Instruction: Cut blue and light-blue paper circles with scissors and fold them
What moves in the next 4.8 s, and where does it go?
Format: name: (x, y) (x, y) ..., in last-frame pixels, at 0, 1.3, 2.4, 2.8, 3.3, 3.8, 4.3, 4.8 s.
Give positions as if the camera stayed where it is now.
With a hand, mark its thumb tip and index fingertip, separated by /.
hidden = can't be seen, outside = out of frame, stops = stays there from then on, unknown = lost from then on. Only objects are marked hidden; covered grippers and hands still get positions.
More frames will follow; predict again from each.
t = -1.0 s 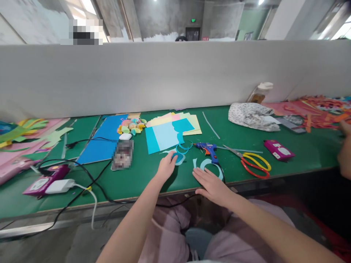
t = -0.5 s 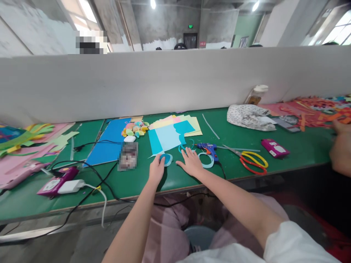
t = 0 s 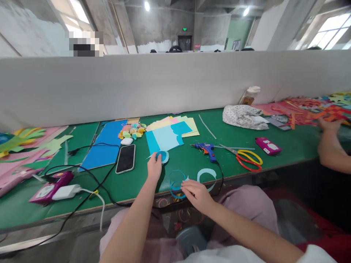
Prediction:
teal-blue paper circle: hidden (184, 149) (177, 146) (179, 144) (180, 146) (179, 147) stops
right hand: (183, 187)/(179, 190) (186, 150)/(187, 140) (184, 148)/(176, 146) (180, 148)/(181, 148) (181, 146)/(182, 143) (180, 147)/(181, 145) (180, 148)/(180, 145) (180, 148)/(179, 148)

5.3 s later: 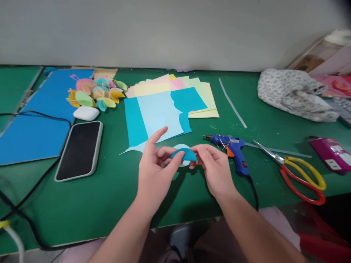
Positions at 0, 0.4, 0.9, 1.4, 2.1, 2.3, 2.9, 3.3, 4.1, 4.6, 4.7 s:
left hand: (184, 152)/(167, 129) (184, 152)/(168, 130) (185, 152)/(167, 130) (183, 156)/(171, 132) (183, 151)/(181, 154) (183, 151)/(181, 154) (174, 146)/(170, 151) (183, 150)/(179, 154) (181, 154)/(177, 156) (183, 155)/(178, 158) (183, 153)/(181, 157)
right hand: (196, 146)/(189, 153) (189, 151)/(188, 156) (187, 152)/(187, 157) (186, 154)/(186, 158) (191, 149)/(192, 153) (190, 151)/(192, 155) (191, 151)/(191, 156) (190, 152)/(190, 157) stops

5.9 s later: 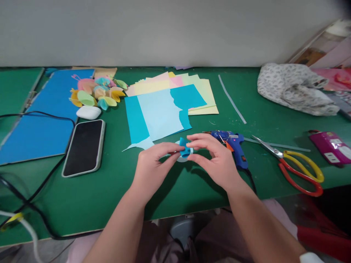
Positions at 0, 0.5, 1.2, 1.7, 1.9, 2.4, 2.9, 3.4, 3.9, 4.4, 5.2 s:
teal-blue paper circle: (184, 148) (186, 148) (187, 150) (188, 151) (188, 151) (189, 152) (190, 152) (188, 151) (189, 151) (187, 152) (190, 153)
left hand: (178, 152)/(184, 151) (184, 155)/(187, 151) stops
right hand: (188, 155)/(186, 148) (191, 151)/(189, 152) (190, 152)/(193, 149) (194, 151)/(195, 151) (194, 151)/(198, 153) (194, 151)/(195, 153) (195, 152)/(197, 153) (194, 151)/(198, 145) (190, 153)/(188, 150) (193, 151)/(194, 154) (194, 152)/(193, 155)

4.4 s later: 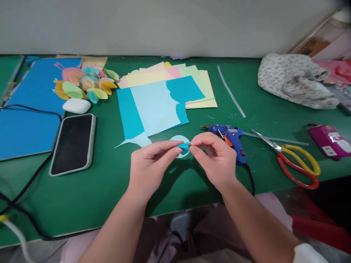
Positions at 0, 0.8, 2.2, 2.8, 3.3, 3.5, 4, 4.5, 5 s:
left hand: (182, 148)/(181, 143) (182, 150)/(185, 144) (184, 151)/(185, 146) (183, 150)/(183, 145) (183, 152)/(184, 146) (179, 150)/(181, 145) (182, 151)/(186, 148) (182, 152)/(188, 150) (184, 153)/(188, 150)
right hand: (191, 147)/(192, 149) (191, 147)/(190, 151) (192, 147)/(191, 153) (192, 148)/(191, 152) (191, 148)/(192, 153) (191, 149)/(191, 146) (188, 149)/(185, 150) (186, 150)/(184, 147) (188, 148)/(186, 149)

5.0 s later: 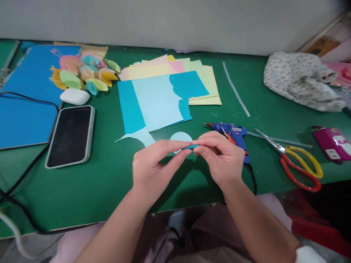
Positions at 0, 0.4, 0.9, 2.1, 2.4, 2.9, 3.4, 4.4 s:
teal-blue paper circle: (191, 147) (191, 147) (191, 147) (190, 148) (192, 148) (195, 150) (195, 153) (191, 143)
left hand: (187, 150)/(193, 147) (187, 150)/(192, 146) (186, 151)/(192, 149) (189, 144)/(186, 145) (188, 149)/(186, 146) (184, 155)/(196, 149) (183, 158)/(198, 153) (188, 148)/(188, 151)
right hand: (192, 145)/(191, 146) (193, 145)/(191, 146) (192, 146)/(192, 147) (191, 147)/(193, 151) (192, 146)/(196, 154) (192, 150)/(193, 152) (193, 152)/(193, 155) (193, 142)/(196, 143)

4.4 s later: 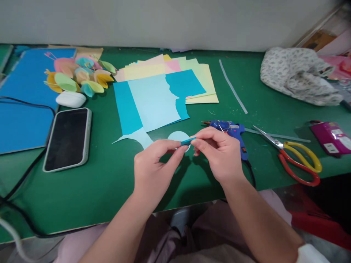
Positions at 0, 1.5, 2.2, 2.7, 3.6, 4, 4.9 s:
teal-blue paper circle: (188, 142) (185, 143) (184, 144) (182, 145) (184, 147) (184, 149) (189, 149)
left hand: (184, 147)/(185, 150) (176, 147)/(185, 149) (177, 147)/(178, 146) (175, 147)/(179, 145) (177, 149)/(183, 147) (178, 152)/(183, 152) (178, 153)/(181, 152)
right hand: (189, 141)/(192, 142) (187, 139)/(188, 143) (195, 143)/(193, 147) (193, 143)/(188, 148) (192, 146)/(189, 152) (192, 146)/(190, 152) (188, 153)/(191, 147)

